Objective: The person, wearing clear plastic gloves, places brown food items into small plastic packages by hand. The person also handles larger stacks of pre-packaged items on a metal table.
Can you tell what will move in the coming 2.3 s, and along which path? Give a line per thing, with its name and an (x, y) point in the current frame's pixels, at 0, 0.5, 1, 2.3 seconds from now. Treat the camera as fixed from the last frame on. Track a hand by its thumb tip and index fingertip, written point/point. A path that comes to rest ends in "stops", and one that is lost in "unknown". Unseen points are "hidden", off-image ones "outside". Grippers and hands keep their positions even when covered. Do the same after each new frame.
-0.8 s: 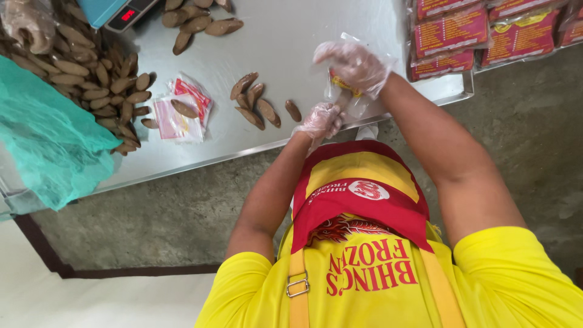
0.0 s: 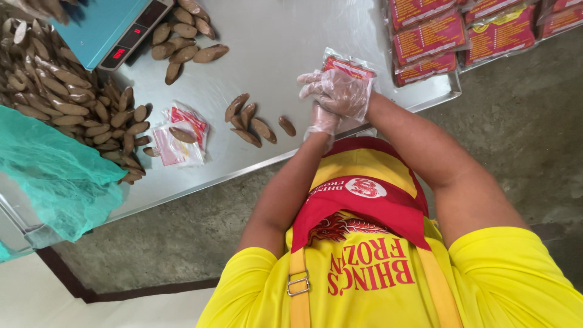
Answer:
red and yellow printed plastic package: (347, 80) (359, 92) (372, 97) (350, 77)
brown oblong food piece: (238, 122) (238, 122) (254, 141) hidden
left hand: (328, 92)/(328, 78) (358, 131)/(345, 130) (256, 128)/(266, 121) (343, 103)/(342, 98)
right hand: (321, 99)/(305, 96) (343, 62)/(332, 60) (362, 67)/(357, 58) (343, 106)/(346, 99)

